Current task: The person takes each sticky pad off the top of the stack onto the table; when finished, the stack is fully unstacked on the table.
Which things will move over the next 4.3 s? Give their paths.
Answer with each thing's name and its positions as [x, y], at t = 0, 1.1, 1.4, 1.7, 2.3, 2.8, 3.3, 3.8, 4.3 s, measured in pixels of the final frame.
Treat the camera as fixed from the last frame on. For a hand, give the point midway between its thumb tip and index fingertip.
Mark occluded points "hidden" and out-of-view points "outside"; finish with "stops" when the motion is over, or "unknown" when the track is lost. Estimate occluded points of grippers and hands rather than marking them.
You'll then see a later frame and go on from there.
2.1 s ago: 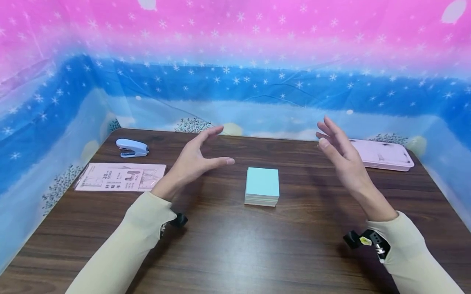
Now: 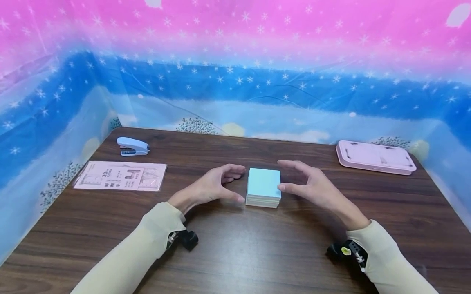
mint green sticky pad: [264, 183] [264, 183] [264, 183] [264, 183] [265, 183] [267, 181] [267, 180] [268, 177] [268, 165]
right hand: [273, 173] [271, 181] [271, 182] [271, 182] [271, 181] [272, 180] [273, 179] [273, 176] [274, 164]

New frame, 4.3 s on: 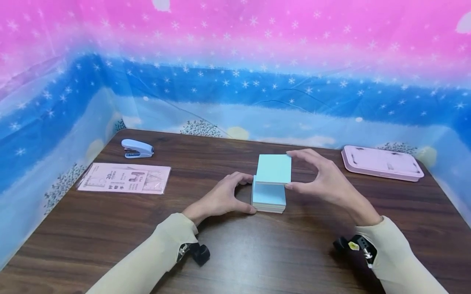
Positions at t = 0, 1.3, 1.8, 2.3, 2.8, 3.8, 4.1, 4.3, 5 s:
mint green sticky pad: [274, 169] [248, 135] [236, 136] [230, 140] [231, 146] stops
right hand: [279, 168] [255, 134] [240, 134] [233, 137] [233, 141] [240, 146] [243, 144] [245, 145] [255, 153]

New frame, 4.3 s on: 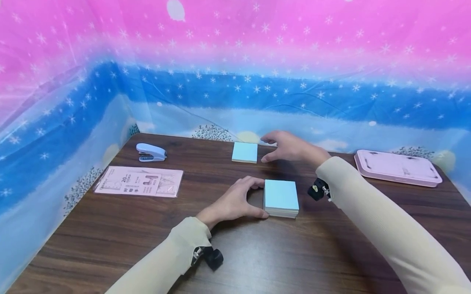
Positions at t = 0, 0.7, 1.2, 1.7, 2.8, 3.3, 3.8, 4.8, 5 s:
right hand: [256, 148] [267, 156] [277, 167] [284, 174] [286, 189] stops

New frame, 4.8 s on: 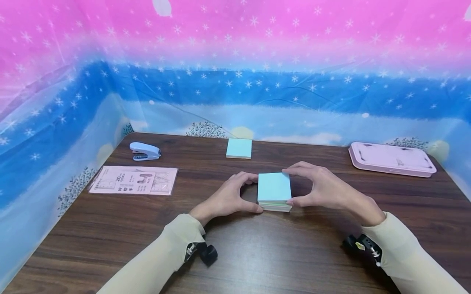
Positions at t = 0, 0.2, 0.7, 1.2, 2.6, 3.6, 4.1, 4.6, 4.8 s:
light blue sticky pad: [274, 187] [275, 186] [277, 180] [276, 164] [274, 146] [269, 150] stops
right hand: [277, 184] [278, 184] [281, 178] [280, 164] [276, 146] [271, 149] [272, 152] [275, 149] [276, 150]

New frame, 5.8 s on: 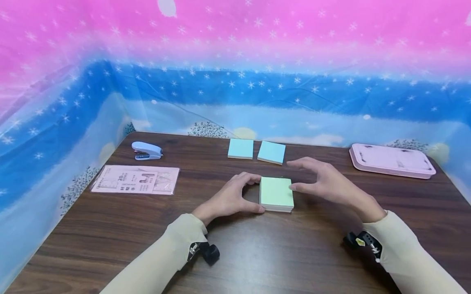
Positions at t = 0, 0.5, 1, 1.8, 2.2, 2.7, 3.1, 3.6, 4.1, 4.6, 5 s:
yellow-green sticky pad: [277, 192] [277, 192] [277, 192] [277, 191] [277, 191] [277, 189] [279, 186] [281, 173] [285, 153] [294, 143] [301, 145]
right hand: [282, 173] [283, 182] [282, 190] [281, 190] [282, 189] [282, 187] [284, 183] [287, 171] [290, 154] [297, 145] [303, 146]

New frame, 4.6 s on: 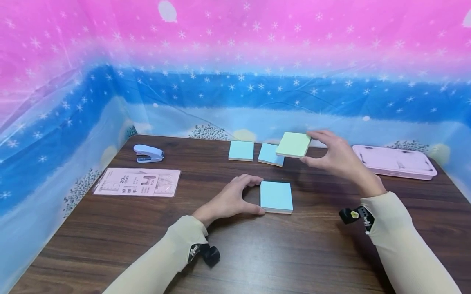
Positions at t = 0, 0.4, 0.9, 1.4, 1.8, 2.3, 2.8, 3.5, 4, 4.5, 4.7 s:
yellow-green sticky pad: [294, 145] [301, 147] [305, 152] [305, 156] stops
right hand: [297, 146] [303, 147] [307, 153] [307, 157] [308, 160] [307, 161] [306, 161] [297, 158] [287, 174] [282, 185] [281, 187]

